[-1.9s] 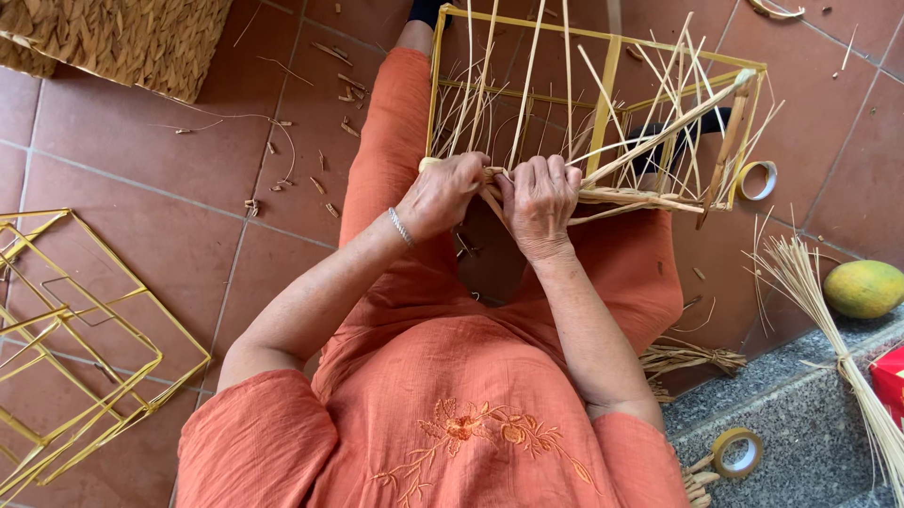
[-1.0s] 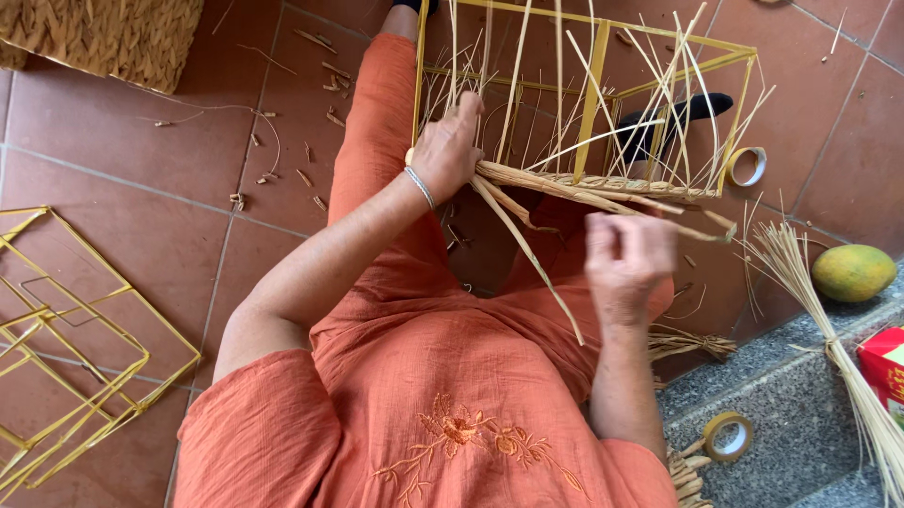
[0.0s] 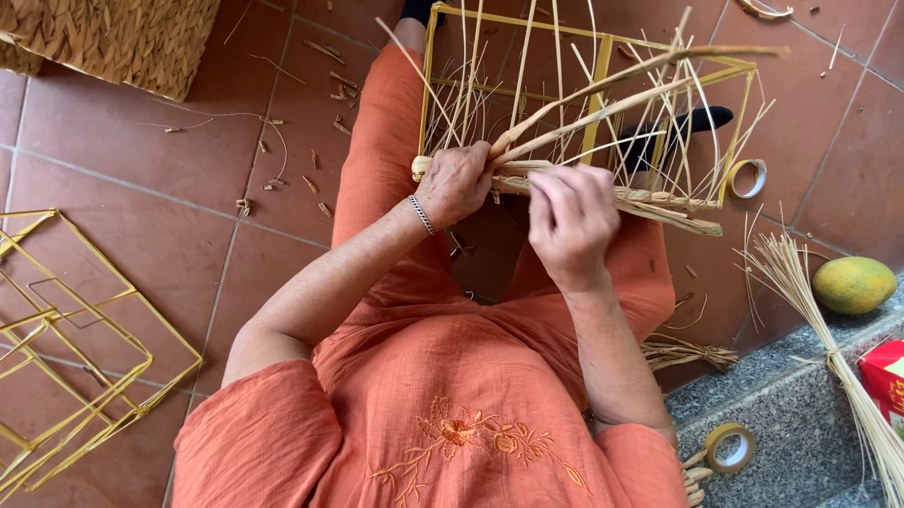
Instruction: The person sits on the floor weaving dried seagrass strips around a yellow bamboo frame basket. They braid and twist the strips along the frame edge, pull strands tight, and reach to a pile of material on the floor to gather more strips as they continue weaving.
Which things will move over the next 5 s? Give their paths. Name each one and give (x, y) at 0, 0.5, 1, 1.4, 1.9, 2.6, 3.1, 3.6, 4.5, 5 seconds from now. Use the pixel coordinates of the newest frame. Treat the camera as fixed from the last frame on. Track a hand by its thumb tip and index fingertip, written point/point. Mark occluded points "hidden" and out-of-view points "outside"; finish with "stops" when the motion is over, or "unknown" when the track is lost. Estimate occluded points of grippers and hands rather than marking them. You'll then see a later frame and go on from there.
bunch of seagrass weaving strands: (558, 138) (499, 135) (530, 150) (553, 169) (519, 203) (518, 214) (525, 216) (517, 215) (547, 185) (559, 185)
left hand: (490, 167)/(483, 162) (481, 170)/(481, 154) (500, 170)/(491, 153) (502, 179)/(500, 171) (488, 199)/(485, 193) (493, 163)/(493, 159) (500, 170)/(497, 146) (496, 182)/(511, 172) (509, 166)/(496, 161) (501, 180)/(502, 168)
right hand: (534, 178)/(535, 172) (502, 186)/(518, 150) (503, 192)/(498, 179) (522, 171)/(522, 151) (508, 180)/(531, 175) (536, 221)/(546, 221) (550, 218)/(565, 212) (513, 248)/(532, 222) (540, 211)/(552, 198) (531, 185)/(528, 186)

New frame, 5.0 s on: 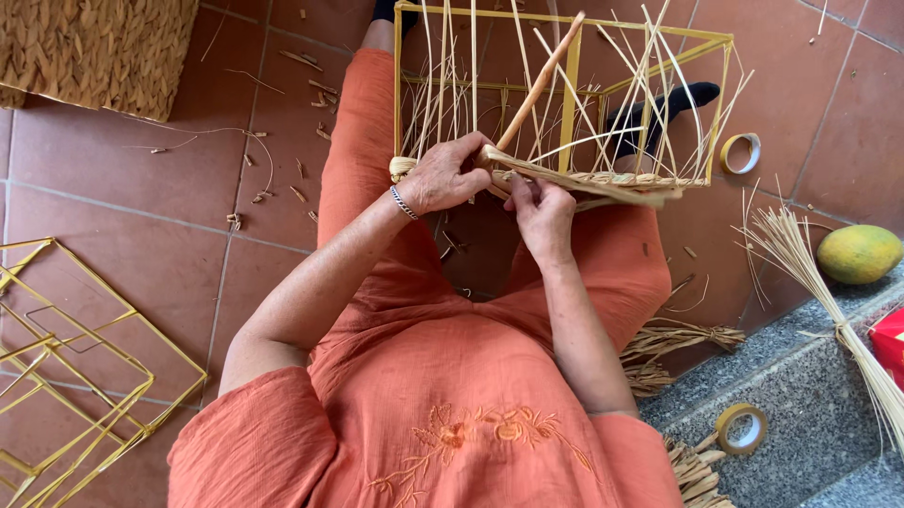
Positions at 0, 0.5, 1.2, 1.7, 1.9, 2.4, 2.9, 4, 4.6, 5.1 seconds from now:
bunch of seagrass weaving strands: (544, 172) (542, 170) (566, 182) (589, 195) (591, 200) (504, 211) (512, 204) (511, 197) (528, 182) (552, 143)
left hand: (486, 171)/(486, 160) (503, 164)/(492, 157) (490, 190)/(486, 186) (480, 198)/(481, 194) (490, 183)/(487, 173) (497, 163)/(490, 156) (499, 160)/(490, 154) (499, 157)/(487, 151) (497, 168)/(504, 161) (505, 170)/(498, 164)
right hand: (516, 174)/(513, 175) (521, 183)/(522, 163) (517, 182)/(521, 166) (510, 168)/(528, 159) (513, 168)/(530, 164) (519, 208)/(531, 219) (511, 213)/(540, 207) (513, 215)/(520, 198) (537, 186)/(539, 168) (553, 184)/(553, 183)

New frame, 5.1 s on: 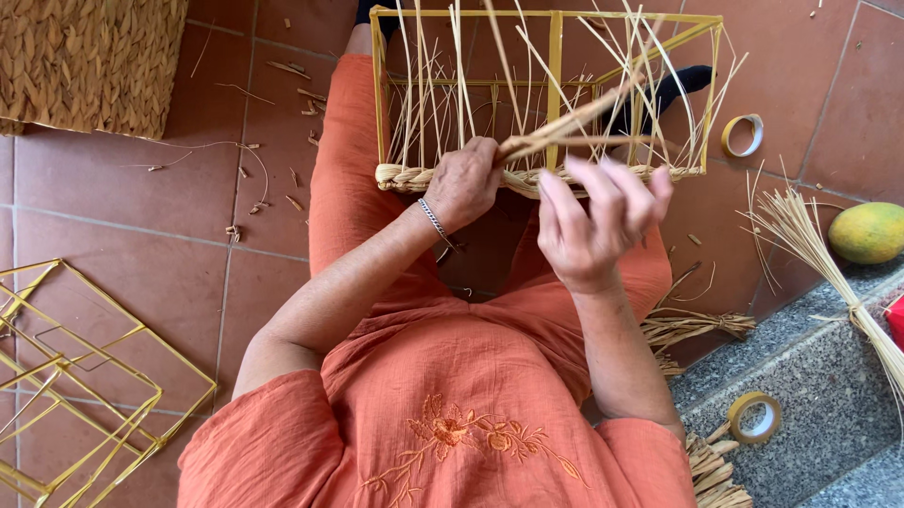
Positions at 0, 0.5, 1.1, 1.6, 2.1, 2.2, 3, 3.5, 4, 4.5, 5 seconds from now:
bunch of seagrass weaving strands: (544, 135) (508, 109) (564, 128) (578, 139) (566, 202) (575, 205) (543, 198) (549, 190) (560, 189) (564, 185) (620, 196)
left hand: (498, 166)/(490, 160) (492, 161)/(478, 150) (506, 172)/(502, 164) (505, 183)/(504, 172) (510, 166)/(496, 159) (509, 166)/(497, 160) (500, 159)/(509, 148) (498, 186)/(524, 160) (536, 196)/(528, 174) (519, 185)/(514, 172) (508, 191)/(513, 186)
right hand: (540, 179)/(540, 178) (515, 160)/(516, 145) (515, 172)/(513, 154) (519, 162)/(524, 150) (511, 200)/(518, 209) (512, 200)/(521, 207) (538, 214)/(556, 190) (549, 191)/(557, 183) (559, 191)/(574, 187) (555, 189)/(586, 177) (534, 182)/(555, 149)

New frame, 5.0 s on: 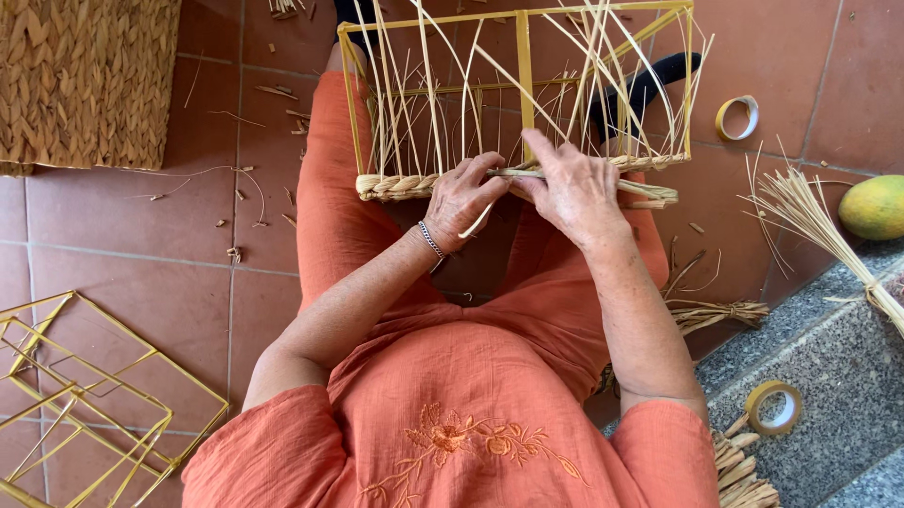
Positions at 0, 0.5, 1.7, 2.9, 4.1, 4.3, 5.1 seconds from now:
bunch of seagrass weaving strands: (607, 186) (600, 192) (549, 174) (524, 130) (508, 121) (505, 114) (524, 161)
left hand: (494, 191)/(499, 185) (503, 163)/(498, 159) (508, 157)/(503, 140) (519, 162)/(509, 152) (513, 160)/(488, 120) (516, 149)/(488, 119) (516, 141)/(509, 137)
right hand: (519, 180)/(537, 145) (516, 172)/(539, 168) (546, 162)/(547, 155) (531, 227)/(540, 217) (534, 144)/(560, 114) (527, 134)/(543, 135) (522, 129)/(524, 124)

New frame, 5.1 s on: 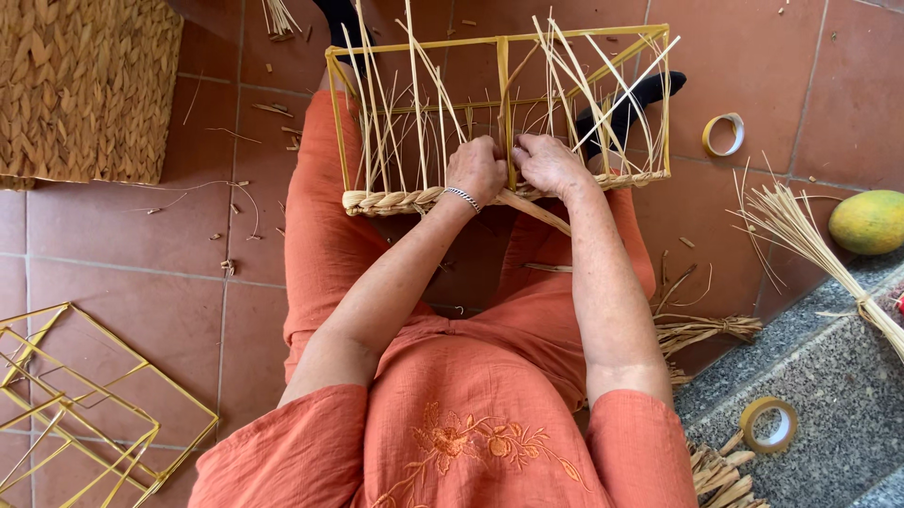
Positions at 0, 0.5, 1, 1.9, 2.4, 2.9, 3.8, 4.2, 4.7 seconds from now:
yellow basket frame with reed spokes: (501, 120) (502, 119) (502, 119) (503, 113) (497, 111) (488, 116) (478, 122) stops
bunch of seagrass weaving strands: (511, 176) (512, 176) (533, 170) (540, 206) (528, 208) (493, 227) (476, 227) (484, 238) (496, 230)
left hand: (503, 157)/(497, 153) (508, 174)/(511, 169) (490, 211)/(502, 171) (369, 208)/(358, 181) (335, 159)/(334, 165) (382, 138)/(385, 127) (460, 110)/(472, 73) (464, 163)/(465, 115) (454, 201)/(465, 187)
right hand: (508, 145)/(511, 141) (505, 154)/(500, 145) (534, 161)/(533, 157) (539, 198)/(543, 190) (532, 199)/(537, 203) (496, 217)/(499, 213) (476, 222)/(485, 218) (484, 220)/(487, 214) (510, 225)/(508, 224)

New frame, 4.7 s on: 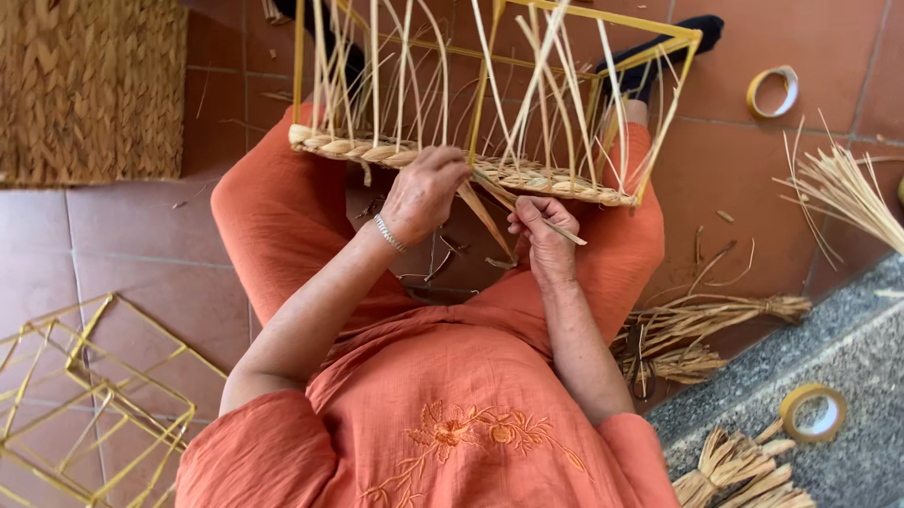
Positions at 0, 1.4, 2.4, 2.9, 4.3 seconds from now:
yellow basket frame with reed spokes: (480, 92) (456, 129) (450, 96) (468, 92) (465, 88)
bunch of seagrass weaving strands: (506, 209) (409, 203) (464, 218) (465, 237) (490, 120)
long dried seagrass strip: hidden outside (666, 397) (606, 289) (614, 262)
left hand: (459, 180)/(468, 165) (360, 184)/(369, 181) (414, 184)/(433, 173) (431, 200)/(449, 181) (473, 151)/(464, 133)
right hand: (522, 202)/(520, 201) outside (850, 427)/(849, 419) (482, 189)/(493, 181) (491, 181)/(487, 168)

